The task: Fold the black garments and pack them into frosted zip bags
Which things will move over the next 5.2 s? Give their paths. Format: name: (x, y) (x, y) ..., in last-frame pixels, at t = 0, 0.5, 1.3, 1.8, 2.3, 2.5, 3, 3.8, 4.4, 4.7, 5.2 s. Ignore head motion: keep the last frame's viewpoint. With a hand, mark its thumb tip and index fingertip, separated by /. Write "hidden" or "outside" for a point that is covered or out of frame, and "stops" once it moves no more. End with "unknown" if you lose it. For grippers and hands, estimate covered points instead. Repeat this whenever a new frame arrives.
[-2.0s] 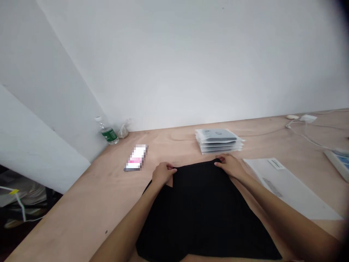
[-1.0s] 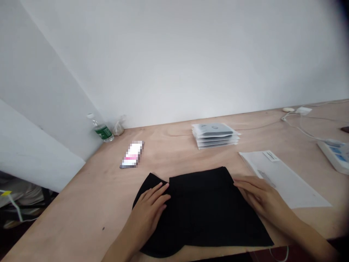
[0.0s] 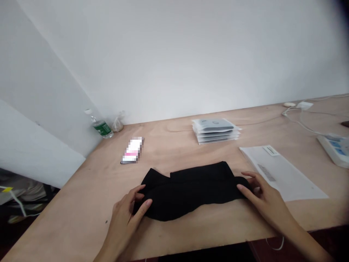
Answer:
black garment: (194, 189) (195, 184) (203, 179) (202, 176) (192, 184) (191, 173) (192, 180) (192, 180) (196, 180) (195, 184) (195, 184)
frosted zip bag: (278, 172) (278, 172) (278, 172) (278, 172) (278, 172) (278, 172) (278, 172) (278, 172) (256, 170) (226, 175) (191, 146)
left hand: (149, 197)/(146, 186) (148, 189)/(141, 184) (174, 197)/(178, 191) (174, 195)/(162, 184) (168, 187)/(150, 174) (189, 192)/(192, 177) (198, 202)/(207, 206) (204, 192)/(199, 172) (202, 188)/(202, 171) (206, 179)/(211, 175) (162, 166)/(172, 156)
right hand: (241, 183)/(241, 173) (179, 225)/(169, 206) (188, 199)/(181, 187) (200, 197)/(187, 186) (220, 187)/(219, 174) (205, 182)/(207, 174) (211, 181)/(209, 174) (208, 182)/(202, 164) (242, 178)/(237, 165) (225, 195)/(211, 175) (223, 193)/(215, 179)

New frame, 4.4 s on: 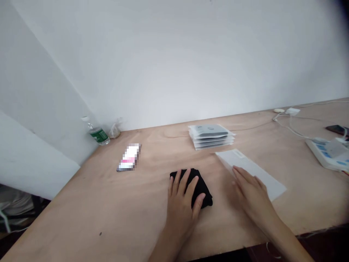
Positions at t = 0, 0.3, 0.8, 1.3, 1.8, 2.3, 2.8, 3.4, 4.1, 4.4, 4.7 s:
black garment: (192, 186) (190, 189) (190, 189) (186, 193) (196, 212) (199, 190) (188, 187) (176, 183) (180, 184) (180, 185) (186, 193)
frosted zip bag: (250, 175) (221, 180) (186, 152) (168, 167) (172, 168) (177, 174) (184, 183) (177, 183) (180, 189) (179, 190) (184, 196)
left hand: (199, 193)/(199, 177) (203, 184)/(207, 181) (159, 173)/(169, 162) (156, 188)/(162, 178) (157, 183)/(163, 169) (184, 196)/(190, 175) (184, 210)/(194, 195) (179, 201)/(182, 204) (151, 215)/(156, 217) (147, 217)/(154, 219) (146, 218)/(153, 220)
right hand: (237, 182)/(232, 169) (221, 200)/(207, 180) (219, 198)/(211, 184) (191, 187)/(194, 176) (201, 205)/(196, 188) (200, 177)/(198, 174) unknown

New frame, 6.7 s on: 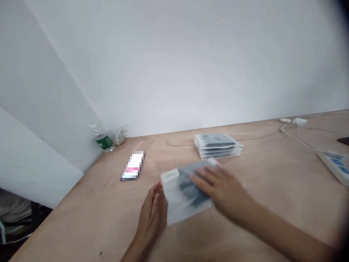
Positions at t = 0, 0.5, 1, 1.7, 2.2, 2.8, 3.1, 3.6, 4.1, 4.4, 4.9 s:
black garment: (195, 185) (211, 138) (213, 143) (216, 141) stops
frosted zip bag: (191, 190) (211, 139) (213, 144) (215, 142) stops
left hand: (159, 193)/(161, 183) (161, 192)/(162, 183) (164, 193)/(166, 186) (197, 206)/(190, 181) (193, 205)/(190, 180) stops
right hand: (212, 184)/(192, 174) (225, 143)/(211, 134) (227, 150)/(211, 139) (192, 195)/(185, 179) stops

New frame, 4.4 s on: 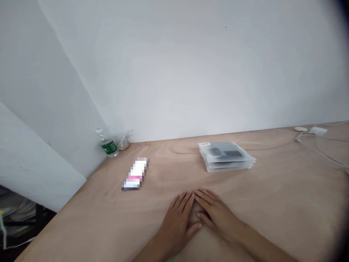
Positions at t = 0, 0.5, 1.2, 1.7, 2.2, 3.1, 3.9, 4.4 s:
black garment: (225, 151) (225, 151) (225, 151) (225, 151) (215, 245) (210, 239) (210, 240) (213, 238)
frosted zip bag: (224, 152) (224, 152) (224, 152) (225, 152) (221, 247) (215, 239) (211, 242) (214, 241)
right hand: (201, 214)/(192, 195) (201, 215)/(192, 195) (236, 160)/(234, 163) (234, 159)/(231, 159) (223, 206)/(223, 205) (223, 201)/(231, 209) (239, 234)/(231, 221) (233, 228)/(225, 217)

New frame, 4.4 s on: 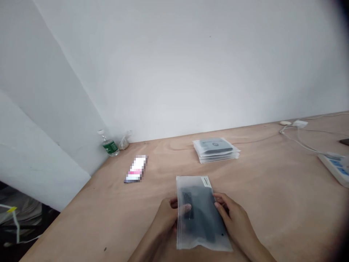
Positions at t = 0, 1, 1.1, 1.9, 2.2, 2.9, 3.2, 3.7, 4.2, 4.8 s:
black garment: (202, 213) (185, 215) (185, 215) (185, 215) (186, 215) (205, 212) (190, 216) (194, 212) (196, 232) (198, 230)
frosted zip bag: (201, 212) (243, 195) (249, 195) (267, 196) (274, 196) stops
left hand: (191, 205)/(190, 203) (166, 214)/(170, 200) (164, 215)/(166, 202) (170, 235)/(165, 217) (172, 232)/(166, 216) (177, 236)/(184, 228) (140, 233)/(127, 223) (148, 223)/(150, 213) outside (179, 260)/(173, 219)
right hand: (218, 203)/(212, 196) (246, 196)/(245, 180) (237, 203)/(235, 185) (267, 209)/(259, 188) (238, 215)/(234, 189) (234, 215)/(237, 192) (238, 216)/(236, 195) (238, 207)/(240, 202) (270, 228)/(266, 231) (228, 251)/(221, 216)

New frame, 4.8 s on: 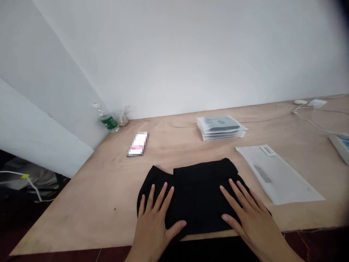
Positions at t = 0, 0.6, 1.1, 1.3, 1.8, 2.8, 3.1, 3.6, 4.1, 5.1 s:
left hand: (180, 220)/(174, 189) (182, 187)/(187, 178) (179, 166)/(177, 154) (173, 198)/(174, 182) (153, 215)/(154, 202) (175, 202)/(166, 178) (174, 203)/(166, 175) (191, 169)/(185, 156) unknown
right hand: (224, 214)/(220, 188) (245, 172)/(233, 164) (238, 156)/(233, 153) (253, 187)/(250, 183) (263, 193)/(255, 178) (221, 194)/(224, 172) (221, 196)/(231, 173) (216, 152)/(217, 145) (221, 145)/(224, 143) (210, 159)/(217, 148)

